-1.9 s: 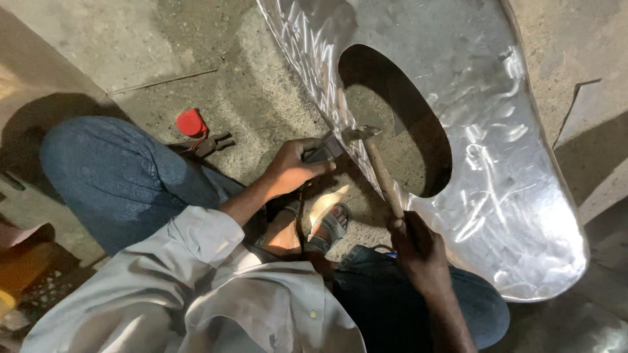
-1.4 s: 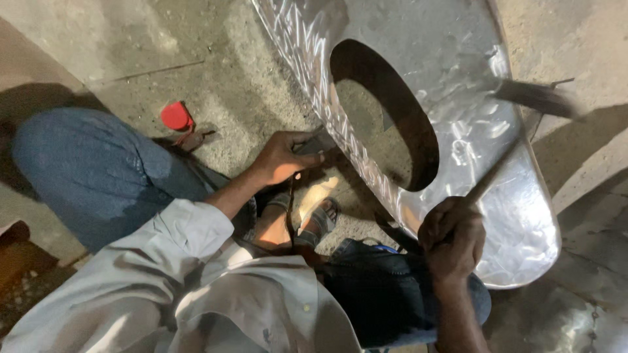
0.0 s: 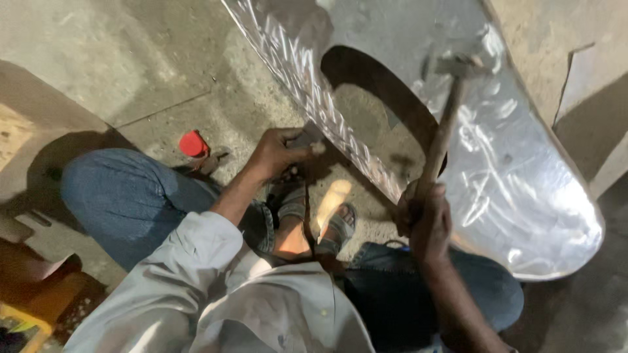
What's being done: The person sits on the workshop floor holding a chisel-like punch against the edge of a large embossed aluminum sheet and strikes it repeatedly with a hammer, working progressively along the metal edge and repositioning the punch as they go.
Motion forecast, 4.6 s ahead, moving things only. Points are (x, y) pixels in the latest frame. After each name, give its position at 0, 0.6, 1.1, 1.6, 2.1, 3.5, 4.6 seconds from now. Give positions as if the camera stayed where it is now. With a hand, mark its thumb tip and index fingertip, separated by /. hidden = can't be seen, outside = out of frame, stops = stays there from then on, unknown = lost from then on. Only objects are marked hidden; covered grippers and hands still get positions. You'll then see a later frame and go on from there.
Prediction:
wooden-handled hammer: (444, 129) (428, 132) (358, 149) (419, 122) (344, 139) (419, 144) (341, 133)
chisel-like steel block: (304, 136) (304, 134) (304, 130) (302, 129) (296, 123) (294, 112) (288, 117)
left hand: (310, 149)/(312, 139) (313, 150)/(310, 138) (311, 146)/(312, 135) (307, 146)/(306, 130) (300, 141)/(302, 129) (297, 130)/(299, 115) (296, 134)/(297, 121)
right hand: (450, 183)/(417, 199) (428, 185)/(409, 203) (381, 198)/(393, 198) (415, 179)/(394, 184) (374, 187)/(384, 184) (378, 181)/(386, 172) (371, 183)/(373, 175)

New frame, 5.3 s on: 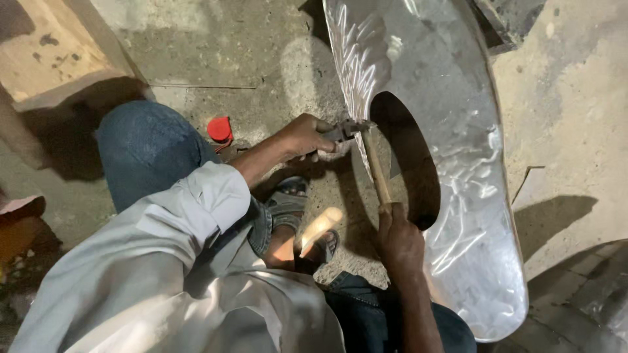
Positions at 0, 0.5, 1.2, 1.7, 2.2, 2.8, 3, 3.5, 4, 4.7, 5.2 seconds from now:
wooden-handled hammer: (375, 165) (412, 154) (402, 153) (484, 209) (356, 146) (468, 182) (378, 121) (469, 145) (427, 207) (478, 313) (447, 305)
chisel-like steel block: (334, 134) (331, 125) (329, 113) (325, 104) (325, 104) (324, 96) (323, 97) (322, 91) (315, 108) (411, 309) (399, 311)
left hand: (336, 149)/(334, 133) (338, 144)/(341, 126) (330, 132)/(332, 115) (325, 124)/(325, 106) (323, 123)/(326, 110) (326, 114)/(327, 101) (328, 113)/(325, 98) (321, 109)/(322, 101) (319, 125)/(319, 114) (320, 62)/(305, 48) (315, 101)/(307, 88)
right hand: (386, 218)/(391, 221) (401, 207)/(394, 213) (397, 202)/(394, 205) (424, 223)/(402, 209) (365, 198)/(372, 200) (423, 208)/(411, 185) (383, 175)/(377, 183) (431, 184)/(412, 177) (376, 243)/(377, 230) (431, 314)/(444, 293) (408, 310)/(413, 288)

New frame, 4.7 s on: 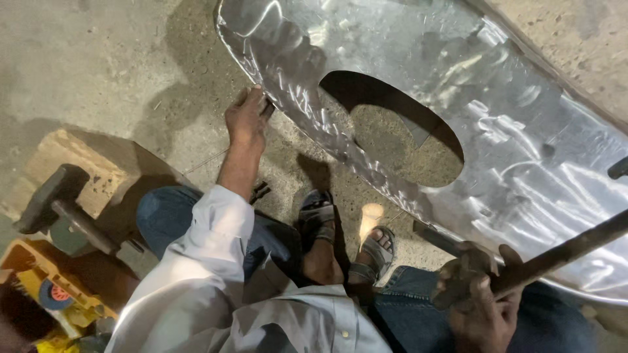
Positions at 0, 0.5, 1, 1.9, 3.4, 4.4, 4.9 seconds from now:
wooden-handled hammer: (564, 255) (535, 261) (545, 233) (540, 220) (546, 244) (523, 227) (517, 221)
left hand: (256, 89)/(250, 86) (273, 120)/(269, 114) (306, 143)/(301, 134) (396, 186)/(395, 176) (327, 173)/(329, 170) (305, 163)/(318, 156) (318, 165)/(338, 165)
right hand: (484, 278)/(506, 245) (468, 283)/(474, 255) (476, 282)/(480, 250) (475, 270)/(484, 236) (500, 279)/(496, 252) (489, 267)/(487, 240) (479, 262)/(480, 235)

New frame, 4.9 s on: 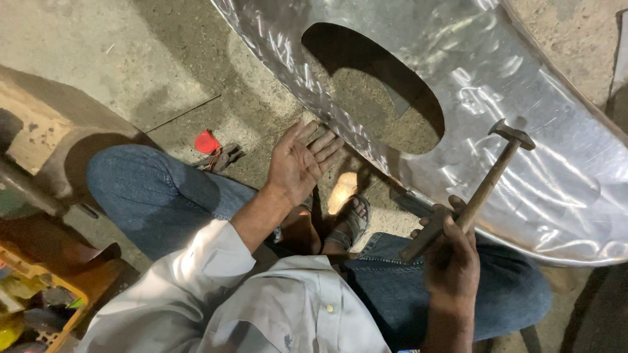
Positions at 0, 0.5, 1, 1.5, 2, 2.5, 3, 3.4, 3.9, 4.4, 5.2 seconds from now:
wooden-handled hammer: (488, 184) (482, 177) (476, 167) (450, 136) (402, 169) (383, 158) (388, 150) (388, 162) outside (383, 159) (386, 151)
chisel-like steel block: (425, 234) (421, 231) (416, 229) (314, 160) (329, 142) (333, 141) (333, 142) (328, 150) (330, 140) (328, 134) (324, 130)
left hand: (298, 122)/(317, 126) (274, 111)/(296, 108) (273, 108)/(295, 102) (324, 166)/(325, 164) (335, 158)/(332, 153) (343, 154)/(336, 150) (343, 151)/(338, 140) (338, 161)/(330, 152) (339, 153)/(335, 151) (340, 152)/(331, 130) (335, 147)/(332, 131)
right hand: (450, 222)/(451, 198) (442, 219)/(448, 196) (430, 213)/(442, 188) (383, 213)/(394, 188) (401, 216)/(403, 209) (406, 197)/(412, 196) (418, 198)/(423, 196) (409, 218)/(415, 211) (479, 200)/(482, 192) (394, 215)/(405, 209) (392, 205)/(406, 201)

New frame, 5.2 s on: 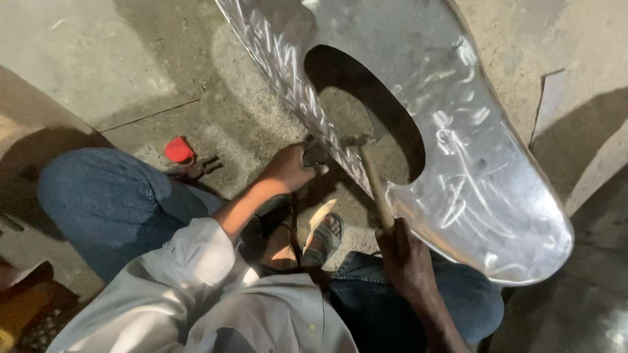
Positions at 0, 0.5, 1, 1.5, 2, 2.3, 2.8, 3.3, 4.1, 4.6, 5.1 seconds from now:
wooden-handled hammer: (375, 182) (397, 184) (368, 174) (420, 167) (495, 281) (348, 196) (404, 198) (400, 201) (394, 205) (390, 200) (387, 196)
chisel-like steel block: (315, 154) (312, 153) (303, 148) (303, 153) (307, 153) (307, 163) (322, 171) (322, 171) (327, 182) (332, 174) (332, 168)
left hand: (325, 173)/(322, 155) (317, 171)/(313, 158) (315, 162)/(309, 148) (316, 162)/(308, 156) (317, 170)/(316, 161) (329, 175)/(323, 160) (334, 185)/(330, 178) (336, 185)/(319, 190) (335, 194)/(327, 188) (341, 190)/(336, 169) (342, 182)/(343, 164)
right hand: (379, 235)/(390, 231) (390, 232)/(389, 230) (393, 234)/(401, 236) (404, 230)/(407, 226) (390, 231)/(399, 237) (374, 240)/(382, 221) (405, 250)/(413, 257) (489, 281)/(489, 275) (395, 263)/(405, 263) (436, 264)/(438, 264) (407, 249)/(412, 253)

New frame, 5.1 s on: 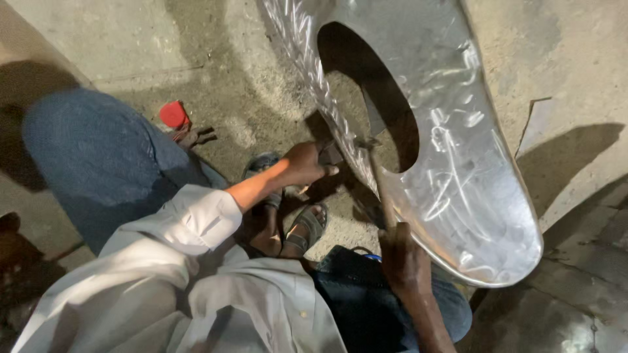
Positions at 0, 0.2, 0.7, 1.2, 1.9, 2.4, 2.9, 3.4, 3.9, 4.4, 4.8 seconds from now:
wooden-handled hammer: (382, 186) (551, 281) (396, 202) (401, 172) (384, 174) (365, 174) (404, 166) (518, 240) (364, 166) (372, 160) (370, 155)
chisel-like steel block: (330, 154) (331, 154) (325, 148) (323, 147) (328, 140) (316, 129) (321, 135) (324, 139) (315, 136) (314, 136) (310, 130)
left hand: (339, 169)/(341, 151) (337, 169)/(331, 157) (334, 167)/(327, 157) (330, 162)/(330, 145) (331, 158)/(319, 153) (321, 147)/(318, 139) (329, 152)/(329, 133) (329, 157)/(329, 151) (323, 151)/(318, 140) (322, 155)/(323, 145) (317, 147)/(313, 141)
right hand: (395, 241)/(400, 245) (444, 253)/(431, 254) (381, 239)/(393, 235) (394, 224)/(400, 229) (375, 224)/(387, 227) (377, 227)/(377, 225) (396, 221)/(390, 227) (452, 243)/(432, 227) (369, 221)/(378, 222) (379, 220)/(377, 222) (378, 216)/(382, 218)

